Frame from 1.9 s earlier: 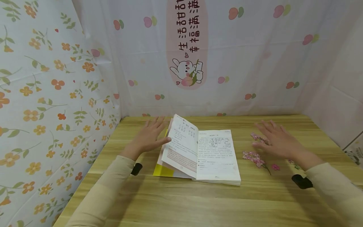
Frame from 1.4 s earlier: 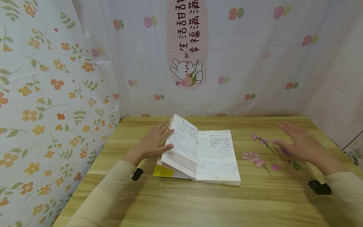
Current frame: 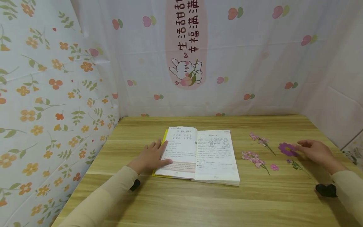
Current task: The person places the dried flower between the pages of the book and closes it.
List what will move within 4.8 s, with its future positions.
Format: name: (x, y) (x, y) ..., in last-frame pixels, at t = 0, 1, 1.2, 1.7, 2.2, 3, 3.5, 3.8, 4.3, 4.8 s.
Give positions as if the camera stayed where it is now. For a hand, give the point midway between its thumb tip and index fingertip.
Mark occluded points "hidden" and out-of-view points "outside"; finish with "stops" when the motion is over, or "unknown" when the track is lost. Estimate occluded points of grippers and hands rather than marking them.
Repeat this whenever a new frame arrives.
large purple pressed flower: (288, 149) (288, 149) (288, 149) (289, 148) (277, 143) (257, 134) (226, 139) (215, 143) (207, 150) (205, 154)

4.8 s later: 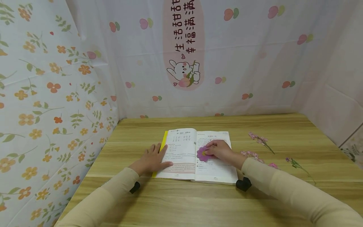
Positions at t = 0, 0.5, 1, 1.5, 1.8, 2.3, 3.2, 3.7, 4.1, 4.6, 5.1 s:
right hand: (207, 151) (212, 144) (220, 135) (222, 135) (222, 136) (222, 133) (227, 128) (203, 143) (192, 152) (186, 164) (185, 167)

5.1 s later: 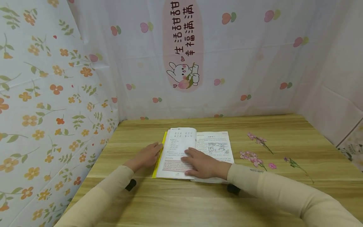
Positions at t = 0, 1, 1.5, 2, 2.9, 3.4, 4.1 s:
left hand: (164, 149) (172, 154) stops
right hand: (185, 167) (184, 169) (192, 163) (223, 150) (293, 146) (295, 157) (295, 162)

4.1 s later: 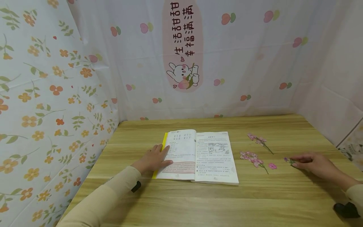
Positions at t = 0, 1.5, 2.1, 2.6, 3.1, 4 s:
green sprig with small purple bud: (293, 163) (281, 147) (248, 141) (222, 142) (209, 146) (201, 152)
right hand: (295, 162) (283, 147) (251, 140) (226, 140) (210, 143) (202, 148)

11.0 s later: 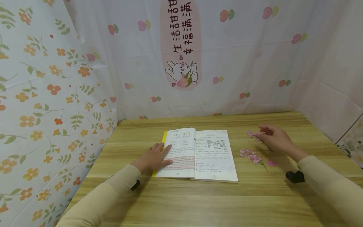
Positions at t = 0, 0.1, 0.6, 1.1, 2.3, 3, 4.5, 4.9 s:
slender pink dried flower sprig: (257, 137) (257, 137) (258, 137) (259, 137) (259, 138) (243, 132) (206, 139) (203, 140)
right hand: (260, 131) (263, 131) (264, 136) (263, 137) (264, 135) (249, 132) (210, 138) (207, 142)

